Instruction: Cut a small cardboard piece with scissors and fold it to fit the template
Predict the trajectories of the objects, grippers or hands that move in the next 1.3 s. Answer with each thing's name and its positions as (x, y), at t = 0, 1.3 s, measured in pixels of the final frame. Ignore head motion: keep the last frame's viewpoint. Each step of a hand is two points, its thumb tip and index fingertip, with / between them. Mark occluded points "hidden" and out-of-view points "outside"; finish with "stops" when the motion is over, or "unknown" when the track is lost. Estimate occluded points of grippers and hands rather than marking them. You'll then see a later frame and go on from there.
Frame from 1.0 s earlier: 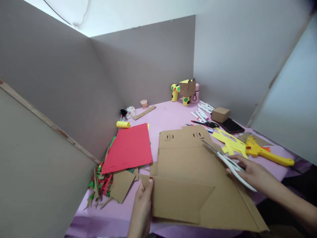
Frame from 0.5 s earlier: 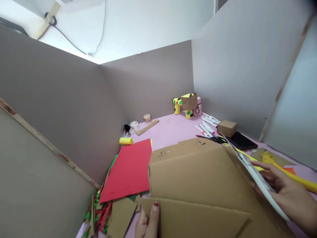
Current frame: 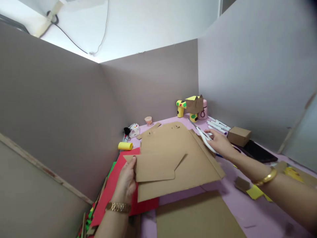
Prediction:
small cardboard piece: (156, 167) outside
large cardboard sheet with slots: (176, 153) (199, 192)

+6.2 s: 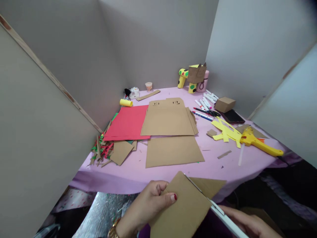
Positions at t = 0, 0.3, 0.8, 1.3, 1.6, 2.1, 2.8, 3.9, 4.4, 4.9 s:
white-handled scissors: hidden hidden (211, 191) (210, 180) (211, 170) (229, 171) (218, 172) (221, 200) (220, 200) (218, 195)
small cardboard piece: (182, 206) (182, 204) (178, 191) (174, 188) (168, 168) (180, 176) (183, 181) (179, 183) (179, 184) (181, 187)
left hand: (178, 197)/(181, 202) (178, 193)/(182, 198) (177, 180)/(181, 185) (174, 175)/(178, 177) (156, 156)/(155, 149) (166, 181)/(161, 172) (177, 192)/(172, 180) (175, 194)/(170, 181) (175, 197)/(170, 182) (178, 199)/(173, 184)

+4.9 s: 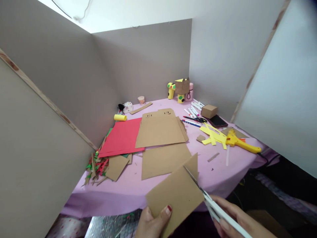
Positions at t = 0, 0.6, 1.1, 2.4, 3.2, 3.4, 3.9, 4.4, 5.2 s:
white-handled scissors: (210, 198) (208, 194) (206, 188) (205, 155) stops
small cardboard piece: (175, 195) (176, 191) (175, 185) (167, 148) (166, 149) (167, 149) (168, 152) (170, 152) (167, 152)
left hand: (172, 205)/(168, 193) (173, 199)/(171, 189) (171, 191)/(166, 183) unknown

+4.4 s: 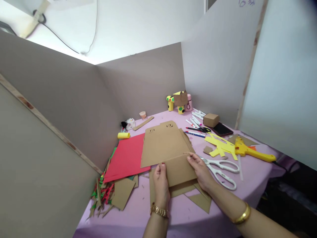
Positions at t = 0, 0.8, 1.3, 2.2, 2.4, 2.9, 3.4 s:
small cardboard piece: (179, 170) (176, 170) (175, 168) (176, 167) (176, 169) (176, 191) (178, 192)
left hand: (164, 162)/(168, 165) (162, 173)/(164, 170) (162, 173)/(164, 170) (164, 174)/(164, 167) (160, 173)/(158, 167) (177, 191)/(169, 183) (181, 194)/(173, 186)
right hand: (187, 156)/(186, 155) (186, 160)/(185, 161) (187, 161)/(185, 162) (188, 161)/(184, 158) (189, 163)/(188, 165) (218, 180)/(213, 170) (223, 173)/(217, 165)

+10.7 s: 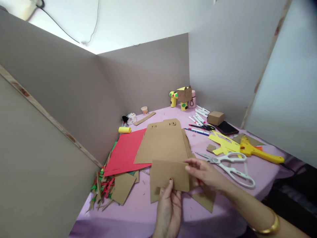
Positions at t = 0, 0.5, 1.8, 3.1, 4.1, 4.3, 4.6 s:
small cardboard piece: (170, 175) (175, 168) (175, 166) (176, 168) (182, 161) (177, 172) (167, 169)
left hand: (172, 182)/(167, 175) (163, 171)/(164, 169) (162, 172)/(161, 164) (163, 175)/(165, 171) (160, 182)/(152, 171) (163, 176)/(158, 169) (155, 174)/(157, 169)
right hand: (188, 161)/(188, 165) (189, 165)/(193, 171) (191, 165)/(187, 165) (193, 169)/(189, 170) (197, 163)/(196, 165) (196, 167)/(194, 170) (196, 166)/(189, 163)

